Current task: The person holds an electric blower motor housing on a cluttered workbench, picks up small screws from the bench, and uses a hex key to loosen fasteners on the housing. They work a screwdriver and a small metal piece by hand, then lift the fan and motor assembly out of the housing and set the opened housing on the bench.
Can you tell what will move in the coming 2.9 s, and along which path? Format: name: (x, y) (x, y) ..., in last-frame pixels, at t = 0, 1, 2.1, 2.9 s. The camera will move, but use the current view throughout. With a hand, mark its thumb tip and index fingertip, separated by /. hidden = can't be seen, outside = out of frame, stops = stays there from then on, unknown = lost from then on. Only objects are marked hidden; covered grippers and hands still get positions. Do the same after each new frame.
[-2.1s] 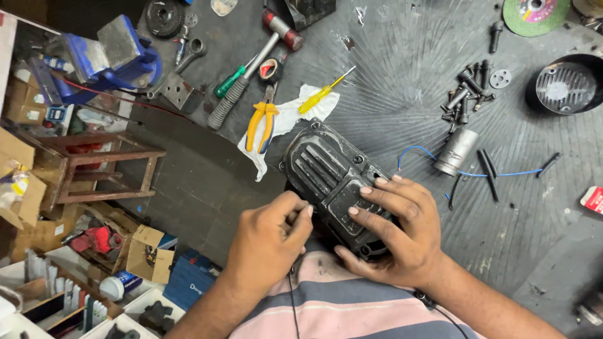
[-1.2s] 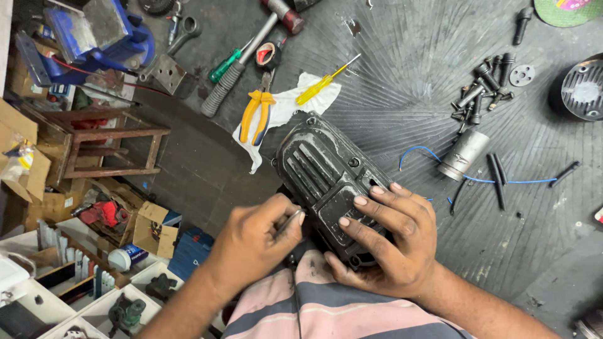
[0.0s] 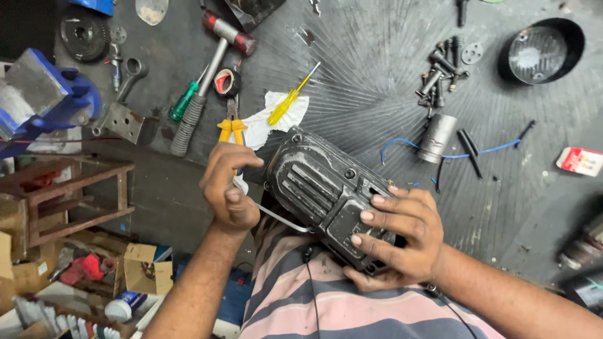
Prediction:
black motor housing with cream motor assembly: (330, 200) (352, 225) (343, 221) (350, 234)
long silver hex key: (278, 218) (270, 163) (311, 151) (299, 156)
left hand: (232, 196)/(256, 165) (226, 171)/(288, 162) (313, 163)/(316, 153) (316, 174)/(329, 150)
right hand: (347, 263)/(359, 240) (385, 279)/(411, 181) (357, 184)/(349, 160) (333, 181)/(328, 167)

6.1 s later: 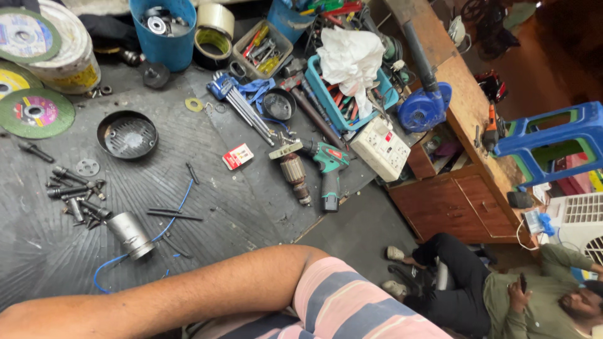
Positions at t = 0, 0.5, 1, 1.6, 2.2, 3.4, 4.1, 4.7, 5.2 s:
long silver hex key: hidden outside outside outside outside outside outside outside (131, 224)

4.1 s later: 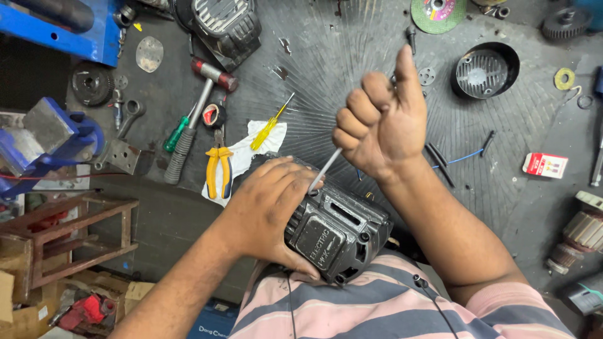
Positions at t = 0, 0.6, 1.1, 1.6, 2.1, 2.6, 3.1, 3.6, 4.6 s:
black motor housing with cream motor assembly: (325, 224) (323, 224) (332, 219) (323, 207) (342, 215) (343, 210) (343, 208) (322, 219) (343, 208)
long silver hex key: (328, 166) (341, 204) (462, 170) (505, 226) stops
left hand: (318, 277)/(315, 180) (321, 280)/(317, 186) (322, 264)/(322, 179) (280, 213)/(273, 145) (303, 218)/(285, 169) (283, 250)/(269, 194) (287, 227)/(293, 179) (275, 229)/(280, 151) (305, 189)/(303, 165)
right hand: (408, 50)/(389, 109) (457, 262)/(415, 266) (445, 284)/(441, 249) (354, 262)/(406, 198) (388, 219)/(409, 214) (363, 288)/(421, 252) (349, 262)/(399, 248) (347, 258)/(413, 226) (367, 268)/(395, 195)

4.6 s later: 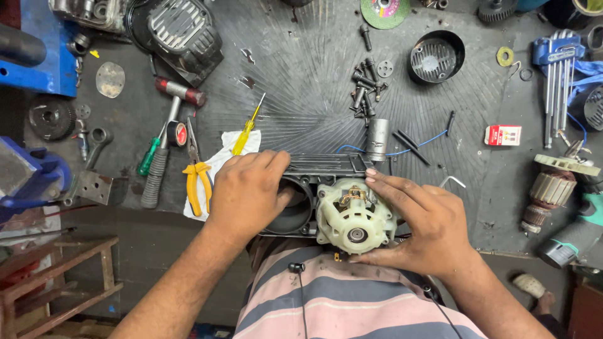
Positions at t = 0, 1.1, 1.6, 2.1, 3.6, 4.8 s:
black motor housing with cream motor assembly: (325, 202) (319, 190) (318, 191) (317, 191) (325, 191) (316, 188)
long silver hex key: (451, 181) (451, 181) hidden hidden hidden (319, 242)
left hand: (287, 191)/(281, 167) (284, 226)/(283, 187) (282, 201)/(278, 188) (280, 207)/(286, 201) (292, 168)/(313, 144) (256, 269)/(264, 265)
right hand: (357, 256)/(372, 181) (376, 233)/(394, 142) (370, 231)/(383, 151) (365, 230)/(381, 158) (374, 230)/(376, 144) (339, 323)/(353, 258)

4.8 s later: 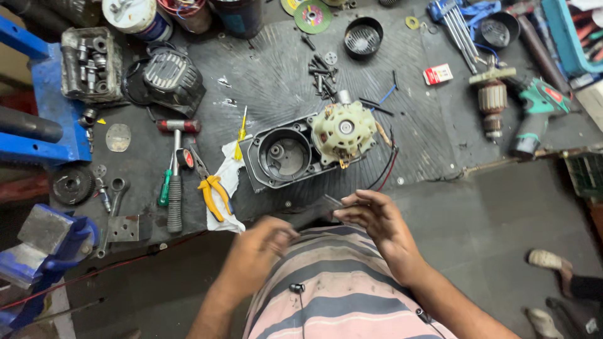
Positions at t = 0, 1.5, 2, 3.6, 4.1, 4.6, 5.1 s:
black motor housing with cream motor assembly: (309, 143) (433, 150) (433, 135) (432, 127) stops
long silver hex key: (330, 201) (217, 133) stops
red and black power cord with plug: (94, 273) hidden hidden (152, 273) (143, 305) (344, 318) (382, 292)
left hand: (285, 234)/(291, 232) (370, 178)/(351, 139) (364, 151)/(347, 120) outside outside (363, 307)/(364, 297) (381, 293)/(382, 290)
right hand: (368, 238)/(360, 193) (485, 183)/(452, 125) (439, 174)/(443, 119) unknown

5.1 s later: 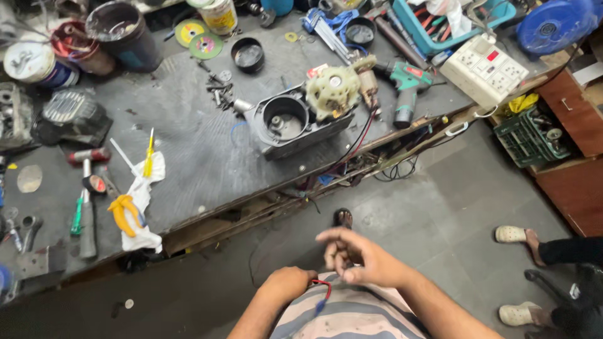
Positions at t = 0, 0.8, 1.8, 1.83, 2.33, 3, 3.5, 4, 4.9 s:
black motor housing with cream motor assembly: (306, 111) (306, 111) (306, 111) (306, 111) (306, 111) (306, 111) (301, 113) (303, 119) (308, 128)
red and black power cord with plug: (325, 287) (364, 175) (477, 122) (473, 120) (463, 104) (451, 117) (457, 112) (444, 117) (450, 97)
left hand: (312, 283)/(317, 281) (351, 194)/(344, 170) (276, 160)/(251, 104) (275, 161)/(250, 106) (271, 166)/(246, 113) (267, 157)/(242, 95) (276, 165)/(234, 107) (281, 165)/(237, 109) (291, 168)/(245, 120)
right hand: (342, 281)/(317, 242) (374, 234)/(365, 223) (526, 83)/(536, 70) (519, 79)/(529, 67) (466, 57)/(473, 51) (454, 54)/(469, 41) (461, 65)/(470, 57) (452, 63)/(451, 69) (446, 42)/(455, 46)

